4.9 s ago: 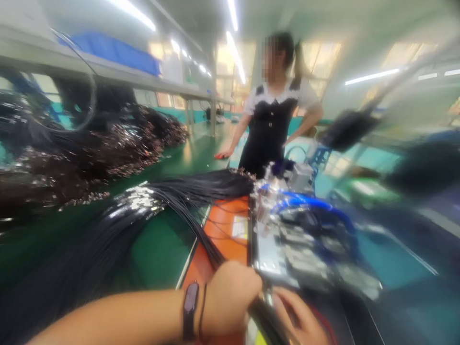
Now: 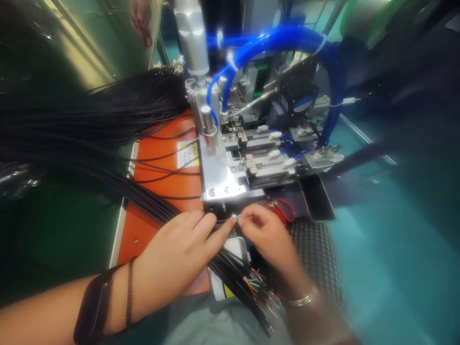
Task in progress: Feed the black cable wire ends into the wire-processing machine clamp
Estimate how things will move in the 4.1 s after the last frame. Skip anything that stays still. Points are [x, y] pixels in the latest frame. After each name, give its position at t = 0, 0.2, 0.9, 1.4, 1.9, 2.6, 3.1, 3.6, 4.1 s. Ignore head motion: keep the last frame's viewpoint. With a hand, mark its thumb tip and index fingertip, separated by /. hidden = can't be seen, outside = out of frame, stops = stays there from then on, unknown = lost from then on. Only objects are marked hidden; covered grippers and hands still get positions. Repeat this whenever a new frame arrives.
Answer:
bundle of black cables: [147, 201] [147, 201] [144, 199] [139, 201] [136, 203] [127, 203] [125, 197] [123, 198] [124, 204]
left hand: [201, 242]/[233, 221] [202, 242]/[234, 220] [202, 244]/[234, 219] [202, 240]/[214, 235] [202, 262]/[210, 233] [207, 258]/[217, 241] [203, 245]/[210, 235] [201, 244]/[205, 240] [208, 248]/[225, 226]
right hand: [241, 219]/[242, 224] [242, 216]/[239, 218] [238, 213]/[238, 219] [239, 213]/[240, 220] [241, 261]/[226, 257] [229, 224]/[220, 222] [231, 247]/[221, 238] [224, 256]/[218, 243] [227, 232]/[221, 229]

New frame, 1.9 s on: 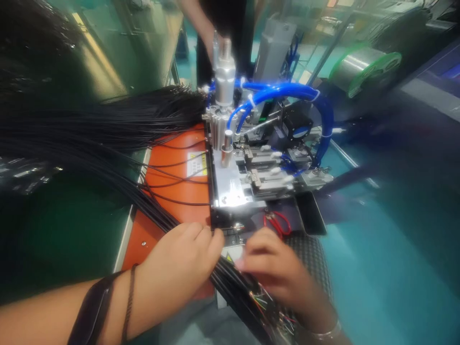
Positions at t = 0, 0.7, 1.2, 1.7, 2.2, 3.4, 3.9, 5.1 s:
bundle of black cables: [149, 206] [150, 204] [150, 198] [147, 200] [147, 205] [148, 201] [156, 196] [161, 196]
left hand: [206, 267]/[215, 240] [218, 259]/[226, 245] [215, 247]/[219, 239] [213, 246]/[214, 243] [217, 251]/[233, 231] [216, 237]/[217, 245] [215, 240]/[236, 229] [219, 240]/[240, 231]
right hand: [246, 265]/[234, 259] [235, 230]/[229, 227] [238, 252]/[230, 242] [232, 258]/[227, 246] [233, 238]/[229, 234] [240, 230]/[237, 227] [241, 229]/[242, 235] [245, 230]/[242, 234]

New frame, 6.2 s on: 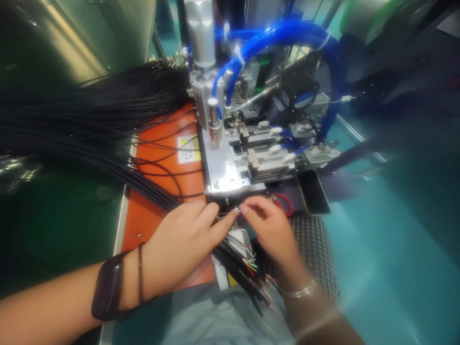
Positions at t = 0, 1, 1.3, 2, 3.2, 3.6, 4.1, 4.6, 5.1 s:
bundle of black cables: [147, 189] [143, 201] [141, 197] [140, 200] [133, 191] [136, 191] [141, 193] [143, 190] [144, 190]
left hand: [208, 225]/[235, 213] [199, 242]/[216, 218] [195, 240]/[212, 223] [213, 247]/[233, 218] [218, 225]/[216, 228] [215, 228]/[215, 232] [214, 227]/[229, 214] stops
right hand: [242, 206]/[241, 210] [247, 217]/[243, 209] [241, 259]/[220, 262] [235, 229]/[223, 232] [242, 218]/[238, 219] [235, 215]/[230, 223] [239, 211]/[236, 216] [245, 218]/[239, 220] [241, 215]/[238, 220]

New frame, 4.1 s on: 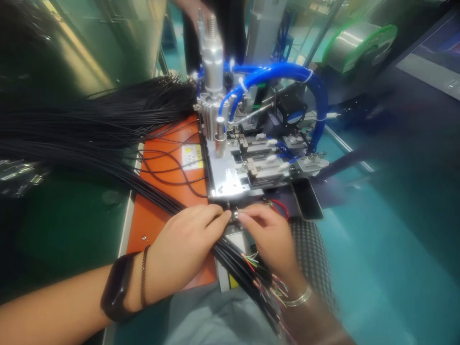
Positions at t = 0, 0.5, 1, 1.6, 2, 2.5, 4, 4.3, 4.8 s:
left hand: [217, 229]/[231, 217] [218, 230]/[233, 216] [218, 228]/[234, 216] [216, 227]/[235, 219] [211, 227]/[236, 218] [214, 231]/[238, 216] [222, 231]/[231, 221] [224, 227]/[223, 223] [219, 230]/[220, 235]
right hand: [240, 214]/[238, 219] [246, 220]/[241, 221] [242, 217]/[240, 222] [243, 216]/[243, 222] [244, 213]/[241, 210] [241, 212]/[240, 214] [239, 224]/[239, 222] [239, 229]/[233, 226] [234, 216]/[228, 220]

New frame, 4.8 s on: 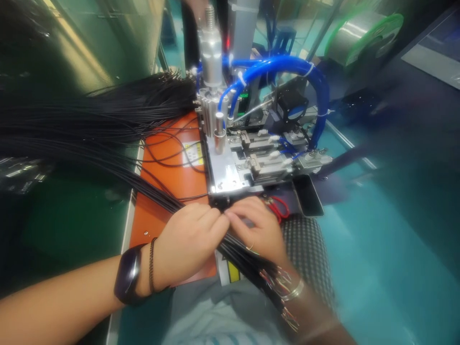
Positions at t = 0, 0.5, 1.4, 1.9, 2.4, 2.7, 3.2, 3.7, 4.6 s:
left hand: [218, 227]/[220, 232] [219, 228]/[219, 233] [220, 229]/[224, 229] [224, 230]/[225, 229] [222, 225]/[227, 219] [218, 225]/[232, 212] [218, 224]/[231, 216] [216, 224]/[238, 213] [216, 224]/[219, 224]
right hand: [234, 213]/[228, 217] [237, 216]/[235, 223] [233, 221]/[243, 227] [236, 215]/[233, 221] [241, 216]/[235, 220] [241, 212]/[241, 218] [244, 215]/[244, 218] [244, 208]/[242, 213] [243, 209]/[242, 210]

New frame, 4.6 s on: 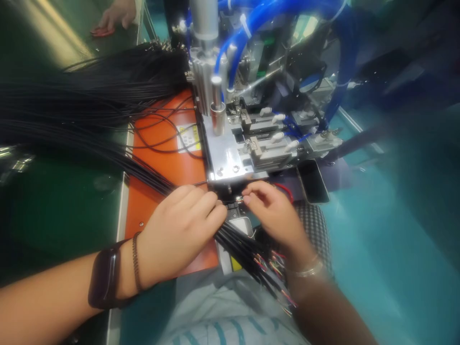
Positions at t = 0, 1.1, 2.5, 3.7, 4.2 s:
bundle of black cables: [147, 176] [132, 175] [133, 177] [146, 174] [146, 178]
left hand: [214, 214]/[218, 214] [201, 210]/[217, 202] [216, 214]/[218, 220] [217, 212]/[235, 203] [216, 214]/[235, 202]
right hand: [245, 197]/[243, 198] [242, 220]/[234, 216] [241, 205]/[230, 212] [245, 201]/[243, 206] [244, 199]/[243, 202]

